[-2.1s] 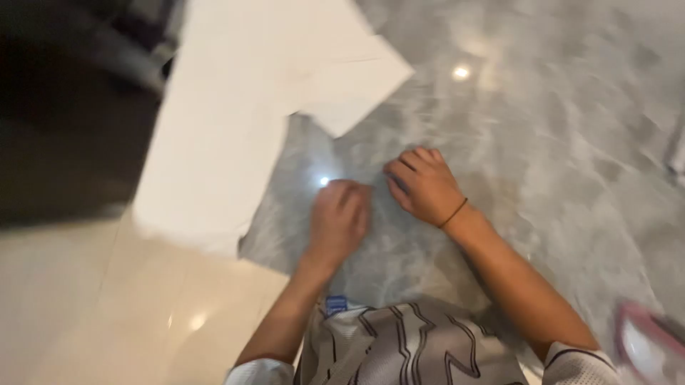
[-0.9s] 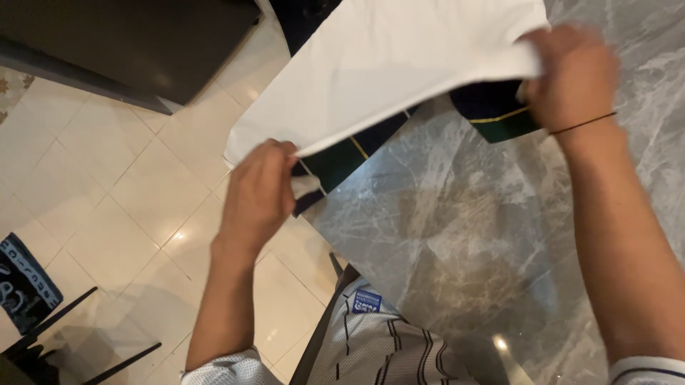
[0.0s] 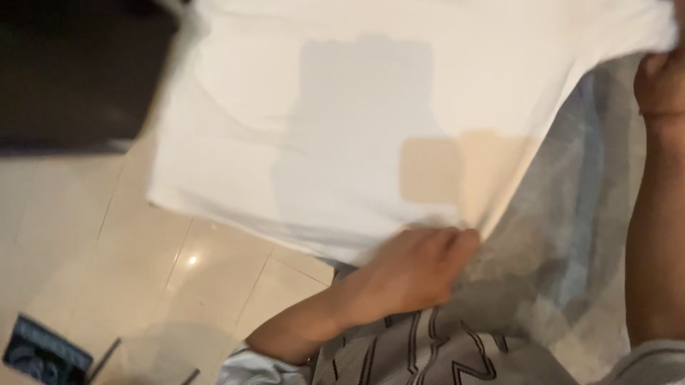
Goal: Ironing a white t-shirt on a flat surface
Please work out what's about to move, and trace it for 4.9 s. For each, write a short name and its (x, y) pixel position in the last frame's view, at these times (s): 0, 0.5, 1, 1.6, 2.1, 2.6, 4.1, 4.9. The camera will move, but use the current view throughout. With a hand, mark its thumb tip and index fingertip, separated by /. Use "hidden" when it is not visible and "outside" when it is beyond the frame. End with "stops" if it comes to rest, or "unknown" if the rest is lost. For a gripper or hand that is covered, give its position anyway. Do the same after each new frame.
white t-shirt: (380, 75) (527, 159) (494, 147) (479, 118) (469, 122) (477, 125) (502, 178) (479, 136)
left hand: (440, 273)/(459, 258) (638, 350)/(634, 350) outside outside outside outside (406, 256)/(410, 213) outside

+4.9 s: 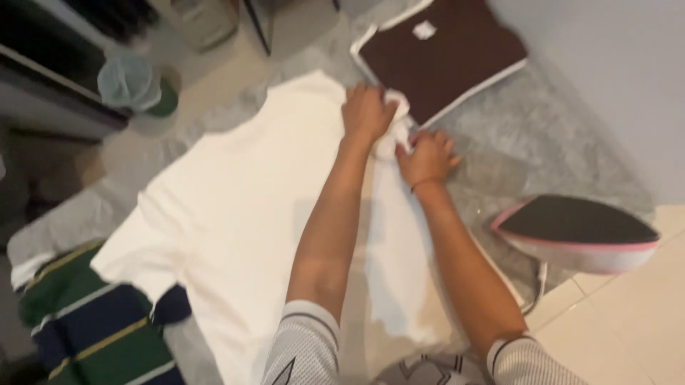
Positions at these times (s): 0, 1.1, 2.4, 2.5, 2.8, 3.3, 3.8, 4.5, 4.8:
white t-shirt: (316, 241) (333, 238) (331, 249) (331, 249) (331, 249) (331, 249) (335, 260) (307, 254) (307, 254)
left hand: (396, 100)/(382, 93) (346, 93)/(333, 72) (358, 99)/(339, 78) (352, 100)/(339, 79) (329, 106)/(319, 74) (209, 221)/(184, 205) (117, 289)/(109, 294) (147, 291)/(118, 287) (155, 267)/(136, 249)
right hand: (398, 148)/(415, 146) (391, 94)/(403, 60) (391, 97)/(397, 63) (370, 105)/(365, 74) (375, 103)/(390, 68) (271, 166)/(266, 134) (175, 256)/(155, 232) (173, 224)/(165, 194) (167, 250)/(150, 231)

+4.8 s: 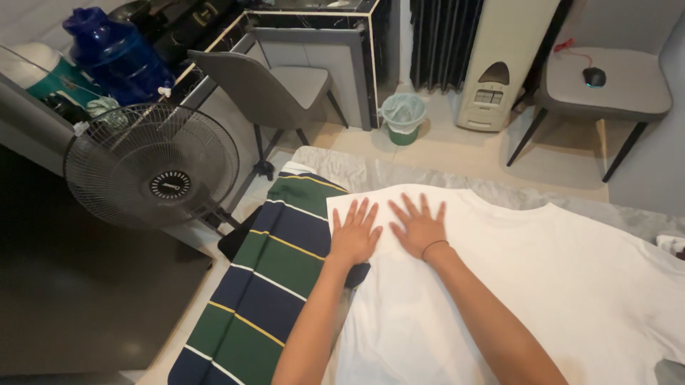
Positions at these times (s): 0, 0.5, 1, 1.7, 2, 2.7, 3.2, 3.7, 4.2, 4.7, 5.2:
left hand: (380, 226)/(376, 205) (383, 221)/(383, 202) (409, 220)/(408, 201) (428, 271)/(435, 249) (404, 321)/(416, 304) outside/(437, 369) outside/(450, 366) outside/(428, 356) (390, 376)/(376, 337) outside/(387, 356) (411, 372)/(401, 333)
right hand: (392, 223)/(390, 203) (419, 218)/(422, 195) (445, 217)/(450, 197) (453, 263)/(463, 234) (524, 352)/(544, 323) outside/(474, 372) outside outside/(499, 384) outside outside outside

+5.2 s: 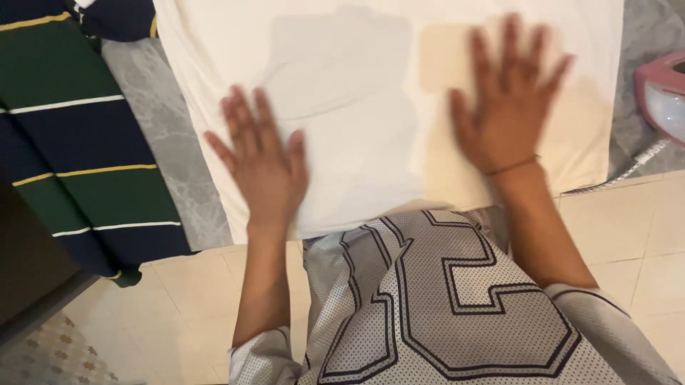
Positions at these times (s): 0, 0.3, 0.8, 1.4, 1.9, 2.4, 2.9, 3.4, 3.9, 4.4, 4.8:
pink and white iron: (664, 98) (664, 98) (664, 98) (664, 98) (664, 98) outside (640, 117) (509, 155) (386, 170) (390, 201) (291, 174)
left hand: (298, 131)/(260, 91) (345, 133)/(312, 86) (378, 173)/(357, 122) (411, 182)/(418, 143) (645, 198)/outside (683, 194)/outside (617, 177)/(626, 169) (255, 188)/(261, 171) (207, 203)/(199, 175) (186, 207)/(167, 183) (195, 207)/(172, 182)
right hand: (445, 89)/(470, 32) (427, 101)/(452, 40) (455, 135)/(481, 79) (486, 150)/(499, 115) outside outside (629, 170)/outside (490, 193)/(470, 147) (384, 209)/(344, 172) (403, 243)/(353, 200) (299, 209)/(252, 164)

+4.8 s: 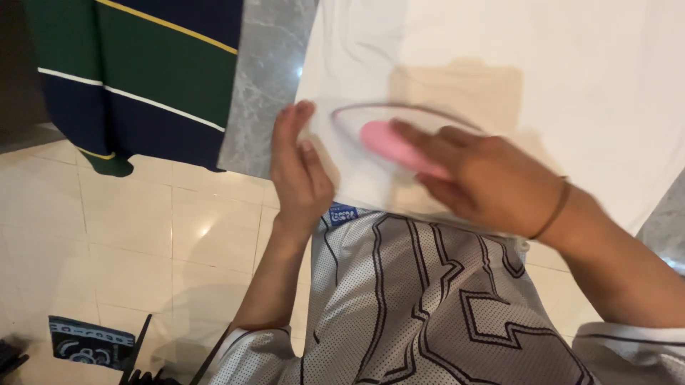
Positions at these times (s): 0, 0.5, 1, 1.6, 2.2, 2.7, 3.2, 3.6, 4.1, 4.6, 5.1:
pink and white iron: (417, 148) (439, 140) (514, 145) (594, 168) (643, 184) (652, 183) (630, 150) (622, 129) (644, 123) (650, 128) (665, 140)
left hand: (303, 144)/(291, 109) (360, 142)/(321, 94) (413, 130)/(395, 75) (477, 137)/(476, 81) (523, 155)/(531, 100) (570, 157)/(601, 97) (604, 107)/(622, 45) (605, 79)/(642, 25) (608, 84)/(626, 31) (612, 86)/(631, 29) (621, 100)/(634, 30)
right hand: (423, 185)/(396, 124) (441, 174)/(439, 107) (527, 172)/(547, 110) (619, 187)/(654, 134) (668, 200)/outside outside (671, 159)/outside (660, 132)/outside (681, 123)/outside outside outside

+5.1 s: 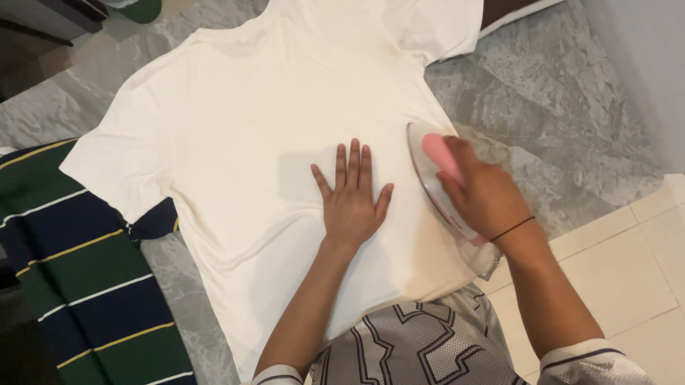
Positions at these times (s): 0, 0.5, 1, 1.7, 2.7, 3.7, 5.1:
pink and white iron: (447, 180) (460, 188) (482, 206) (486, 245) (283, 279) (267, 263) (271, 297)
left hand: (390, 184)/(366, 148) (391, 186)/(371, 148) (410, 195)/(399, 158) (382, 281)/(377, 252) (255, 314)/(214, 305) (238, 331)/(207, 313) (226, 354)/(215, 321)
right hand: (441, 178)/(447, 141) (454, 187)/(462, 152) (478, 206)/(486, 169) (482, 277)/(446, 248) (275, 301)/(252, 274) (262, 287)/(245, 259) (265, 328)/(249, 304)

